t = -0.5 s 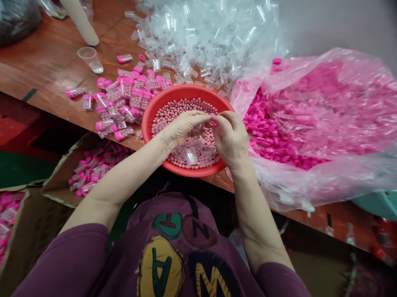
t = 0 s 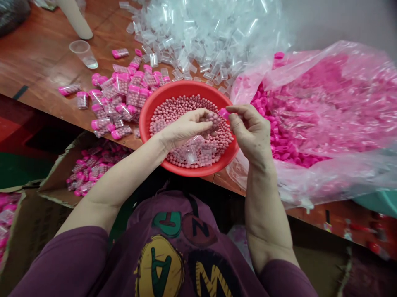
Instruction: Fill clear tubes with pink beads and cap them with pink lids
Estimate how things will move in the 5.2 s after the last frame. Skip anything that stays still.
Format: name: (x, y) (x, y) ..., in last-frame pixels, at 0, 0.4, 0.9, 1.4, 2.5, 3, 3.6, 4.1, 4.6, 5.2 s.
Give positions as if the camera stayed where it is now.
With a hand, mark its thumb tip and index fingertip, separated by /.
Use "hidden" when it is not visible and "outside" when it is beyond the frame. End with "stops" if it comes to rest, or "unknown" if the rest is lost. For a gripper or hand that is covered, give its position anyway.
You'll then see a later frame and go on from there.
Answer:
clear tube of pink beads: (212, 122) (206, 123) (204, 119) (209, 116) (203, 117) (208, 125) (206, 122) (193, 104) hidden hidden
pink plastic lid: (223, 113) (213, 121) (222, 113) (222, 102) (211, 107) (215, 121) (209, 112) (193, 91) hidden hidden
clear tube of pink beads: hidden hidden hidden hidden hidden hidden hidden hidden (195, 115) (218, 129)
left hand: (216, 125)/(214, 122) (211, 121)/(212, 123) (204, 124)/(211, 115) (208, 124)/(214, 109) (206, 107)/(209, 114) (228, 118)/(214, 127) (217, 107)/(208, 119) (198, 89)/(193, 100) (194, 117)/(193, 114) (214, 134)/(217, 133)
right hand: (228, 113)/(222, 109) (216, 125)/(208, 122) (226, 116)/(217, 113) (227, 101)/(221, 98) (220, 112)/(220, 90) (228, 97)/(200, 112) (195, 127)/(205, 98) (182, 112)/(185, 85) (196, 116)/(190, 118) (254, 145)/(250, 142)

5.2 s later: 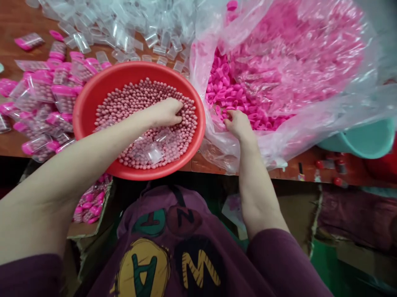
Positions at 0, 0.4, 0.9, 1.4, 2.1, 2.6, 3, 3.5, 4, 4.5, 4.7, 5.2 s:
clear tube of pink beads: (181, 112) (162, 100) (147, 110) (149, 115) (147, 112) (156, 120) (157, 115) (149, 97) hidden hidden hidden hidden
pink plastic lid: hidden (239, 97) (142, 94) (162, 97) (148, 100) (164, 116) (161, 111) (143, 81) hidden hidden hidden hidden
clear tube of pink beads: hidden hidden hidden hidden hidden hidden hidden hidden hidden (167, 119) (161, 118) (182, 107)
left hand: (179, 119)/(180, 118) (159, 95)/(172, 86) (146, 98)/(149, 100) (151, 104)/(150, 107) (156, 100)/(151, 105) (171, 113)/(161, 120) (165, 115)/(157, 119) (153, 84)/(144, 92) (107, 59)/(122, 67) (157, 120)/(166, 121) (155, 118)/(158, 121) (178, 117)/(180, 113)
right hand: (227, 119)/(223, 116) (229, 94)/(230, 89) (134, 91)/(147, 88) (157, 87)/(159, 84) (146, 102)/(145, 104) (155, 56)/(139, 79) (147, 71)/(142, 81) (146, 110)/(138, 79) (152, 127)/(153, 112) (190, 99)/(185, 91) (233, 100)/(227, 98) (223, 110)/(221, 106)

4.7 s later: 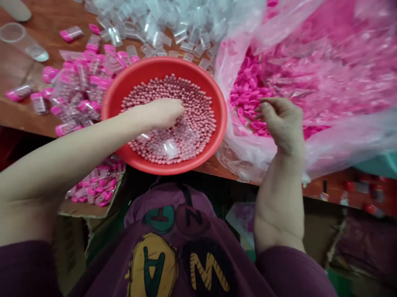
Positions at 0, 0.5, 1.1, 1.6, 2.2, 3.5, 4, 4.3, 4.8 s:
clear tube of pink beads: (181, 116) (205, 107) (175, 111) (170, 102) (170, 103) hidden hidden hidden (192, 124)
pink plastic lid: hidden (251, 112) (171, 89) (184, 84) (170, 86) hidden hidden hidden (193, 106)
left hand: (175, 116)/(177, 119) (200, 117)/(202, 113) (181, 110)/(180, 104) (173, 104)/(176, 95) (178, 92)/(174, 102) unknown
right hand: (260, 105)/(254, 102) (245, 114)/(243, 110) (176, 95)/(178, 95) (190, 92)/(185, 91) (174, 90)/(170, 93) unknown

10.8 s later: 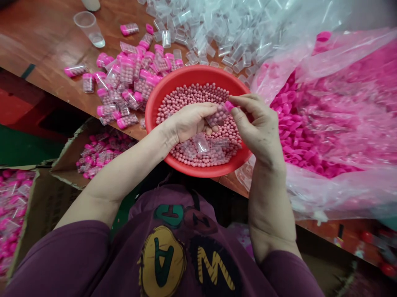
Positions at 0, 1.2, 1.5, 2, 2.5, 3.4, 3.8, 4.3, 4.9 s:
clear tube of pink beads: (218, 116) (211, 118) (216, 110) (218, 110) (214, 109) (217, 116) (217, 113) (220, 79) hidden
pink plastic lid: (229, 106) (225, 116) (225, 100) (223, 100) (222, 101) (229, 111) (224, 102) (224, 60) hidden
left hand: (222, 106)/(227, 108) (215, 110)/(217, 114) (221, 106)/(221, 106) (222, 106)/(222, 106) (217, 107)/(221, 103) (237, 109)/(227, 114) (222, 106)/(219, 110) (223, 69)/(224, 82) (177, 75)/(188, 68)
right hand: (228, 106)/(224, 101) (230, 118)/(221, 120) (228, 101)/(225, 97) (227, 100)/(224, 97) (225, 100)/(221, 99) (240, 94)/(218, 97) (209, 113)/(215, 90) (207, 86)/(218, 54) (205, 119)/(200, 118)

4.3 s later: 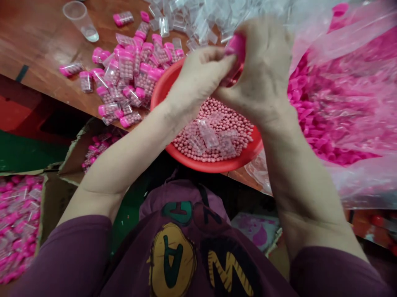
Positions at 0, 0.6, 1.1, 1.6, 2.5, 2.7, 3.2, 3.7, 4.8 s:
clear tube of pink beads: hidden (214, 110) (232, 111) (235, 100) (244, 114) (253, 103) (225, 107) (208, 103) (218, 116)
pink plastic lid: hidden hidden hidden hidden hidden (316, 119) (275, 102) (237, 106) (244, 101)
left hand: (234, 57)/(238, 72) (181, 67)/(192, 59) (221, 113)/(233, 107) (244, 107)/(240, 104) (237, 122)/(241, 118) (254, 116)/(256, 107) (226, 119)/(228, 106) (230, 110)/(213, 101) (219, 116)/(226, 112)
right hand: (216, 77)/(228, 39) (212, 112)/(206, 112) (230, 106)/(230, 97) (231, 108)/(239, 102) (282, 130)/(284, 131) (301, 115)/(305, 118) (278, 87)/(297, 60) (230, 100)/(235, 99) (243, 103)/(236, 103)

